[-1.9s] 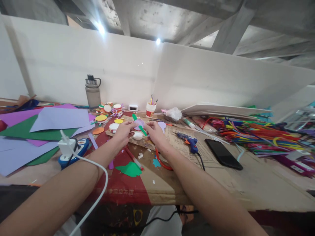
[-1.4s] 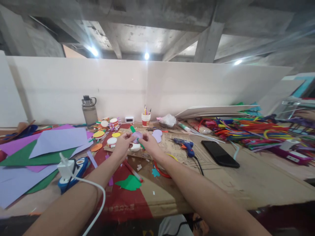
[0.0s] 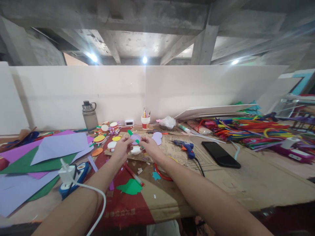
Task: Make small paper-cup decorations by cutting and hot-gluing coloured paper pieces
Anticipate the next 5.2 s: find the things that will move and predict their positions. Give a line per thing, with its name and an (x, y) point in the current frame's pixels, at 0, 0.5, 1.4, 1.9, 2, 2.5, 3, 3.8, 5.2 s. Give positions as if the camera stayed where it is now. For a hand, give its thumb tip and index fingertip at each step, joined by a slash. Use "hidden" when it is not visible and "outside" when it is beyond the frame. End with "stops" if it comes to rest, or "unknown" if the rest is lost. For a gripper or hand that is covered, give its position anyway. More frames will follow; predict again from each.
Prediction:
purple paper disc with green tab: (135, 139) (135, 139) (137, 138) (137, 138) (135, 139) (140, 143) (140, 144) (139, 145) (141, 147)
small green paper strip: (139, 144) (140, 144) (140, 146) (138, 146) (137, 146) (139, 152) stops
left hand: (135, 140)/(132, 139) (135, 139)/(131, 138) (131, 132)/(139, 135) (133, 133)/(138, 132) (132, 132)/(136, 132) (137, 136)/(141, 136) (137, 137)/(142, 136) (136, 137)/(141, 137) (138, 139)/(143, 139)
right hand: (138, 142)/(139, 142) (138, 141)/(139, 141) (138, 144)/(139, 141) (137, 145)/(138, 141) (138, 142)/(140, 139) (141, 140)/(142, 136) (142, 140)/(143, 139) (143, 141)/(143, 143) (145, 142)/(146, 144)

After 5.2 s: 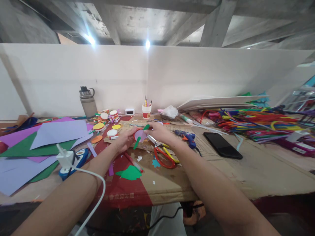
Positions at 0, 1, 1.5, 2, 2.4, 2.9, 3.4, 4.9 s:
purple paper disc with green tab: (140, 135) (141, 134) (141, 135) (141, 134) (141, 133) (144, 131) (142, 129) (140, 128)
small green paper strip: (137, 142) (138, 142) (138, 142) (138, 141) (139, 141) (142, 139) (141, 138) (140, 136)
left hand: (137, 127)/(142, 128) (137, 126)/(142, 126) (137, 126)/(142, 127) (137, 126)/(142, 127) (136, 124)/(143, 126) (142, 131)/(144, 125) (141, 131)/(139, 119) (140, 129)/(137, 123)
right hand: (145, 131)/(145, 133) (142, 130)/(143, 131) (144, 130)/(145, 131) (143, 130)/(144, 131) (143, 129)/(144, 131) (144, 128)/(146, 129) (144, 126)/(145, 129) (143, 123)/(141, 126)

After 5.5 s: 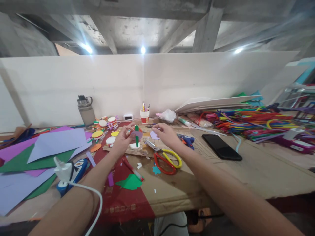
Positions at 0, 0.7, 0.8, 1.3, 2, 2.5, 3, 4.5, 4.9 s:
purple paper disc with green tab: (136, 135) (133, 131) (133, 131) (130, 131) (134, 133) stops
blue hot glue gun: (186, 140) (184, 137) (186, 130) (155, 118) (152, 128) (153, 126) (151, 128) stops
left hand: (137, 135)/(133, 131) (134, 133)/(130, 130) (133, 132)/(129, 130) (129, 130)/(125, 129) (132, 131)/(129, 129) (133, 132)/(129, 132) stops
right hand: (154, 127)/(153, 129) (189, 140)/(192, 142) (191, 136)/(190, 137) (158, 129)/(156, 128) (157, 137)/(153, 133) (158, 136)/(154, 129) (158, 137)/(152, 131) (158, 137)/(154, 135) (158, 138)/(155, 136)

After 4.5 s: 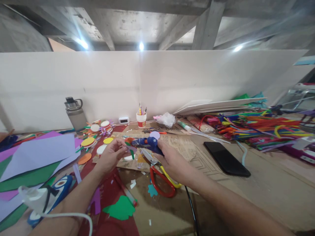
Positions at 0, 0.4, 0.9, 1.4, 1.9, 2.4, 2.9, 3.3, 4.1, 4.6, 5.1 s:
blue hot glue gun: (148, 144) (148, 144) (147, 141) (147, 142) (153, 137) (169, 135) (177, 142) (187, 148) stops
left hand: (128, 148)/(124, 146) (126, 147)/(123, 145) (129, 149)/(125, 147) (129, 150)/(126, 148) (126, 146)/(121, 145) (126, 145)/(122, 143) (127, 144)/(123, 142) (128, 146)/(125, 143) (131, 148)/(132, 141) (135, 150)/(134, 145) (135, 154)/(134, 147)
right hand: (155, 153)/(151, 149) (156, 154)/(152, 150) (155, 152)/(150, 147) (154, 153)/(149, 147) (157, 150)/(156, 138) (172, 145)/(172, 142) (172, 146)/(172, 144) (132, 146)/(134, 144) (135, 147)/(138, 146) (135, 148)/(136, 149) (136, 153)/(136, 151)

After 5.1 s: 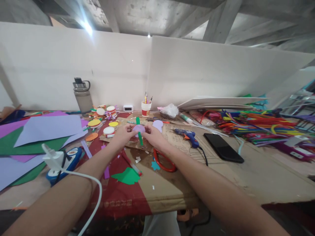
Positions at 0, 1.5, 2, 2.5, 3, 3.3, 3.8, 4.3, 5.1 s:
purple paper disc with green tab: (139, 130) (139, 128) (139, 129) (140, 130) (139, 130) (127, 123) (122, 123) (131, 130) (134, 131)
small green paper strip: (140, 138) (142, 132) (141, 132) (144, 136) (142, 137) (132, 129) (125, 130) (134, 138) (137, 139)
white paper cup base: (134, 138) (134, 138) (134, 138) (134, 138) (134, 138) (134, 138) (132, 135) (137, 128) (139, 131)
left hand: (141, 133)/(139, 128) (139, 128)/(137, 129) (140, 130)/(138, 129) (141, 130)/(139, 130) (139, 127)/(138, 128) (127, 119)/(125, 121) (123, 118)/(121, 121) (135, 126)/(132, 126) (136, 126)/(136, 126)
right hand: (141, 133)/(141, 131) (143, 134)/(142, 130) (141, 134)/(140, 131) (143, 133)/(141, 131) (141, 131)/(141, 132) (142, 135)/(142, 135) (138, 138)/(136, 141) (141, 128)/(144, 129) (143, 129)/(142, 124)

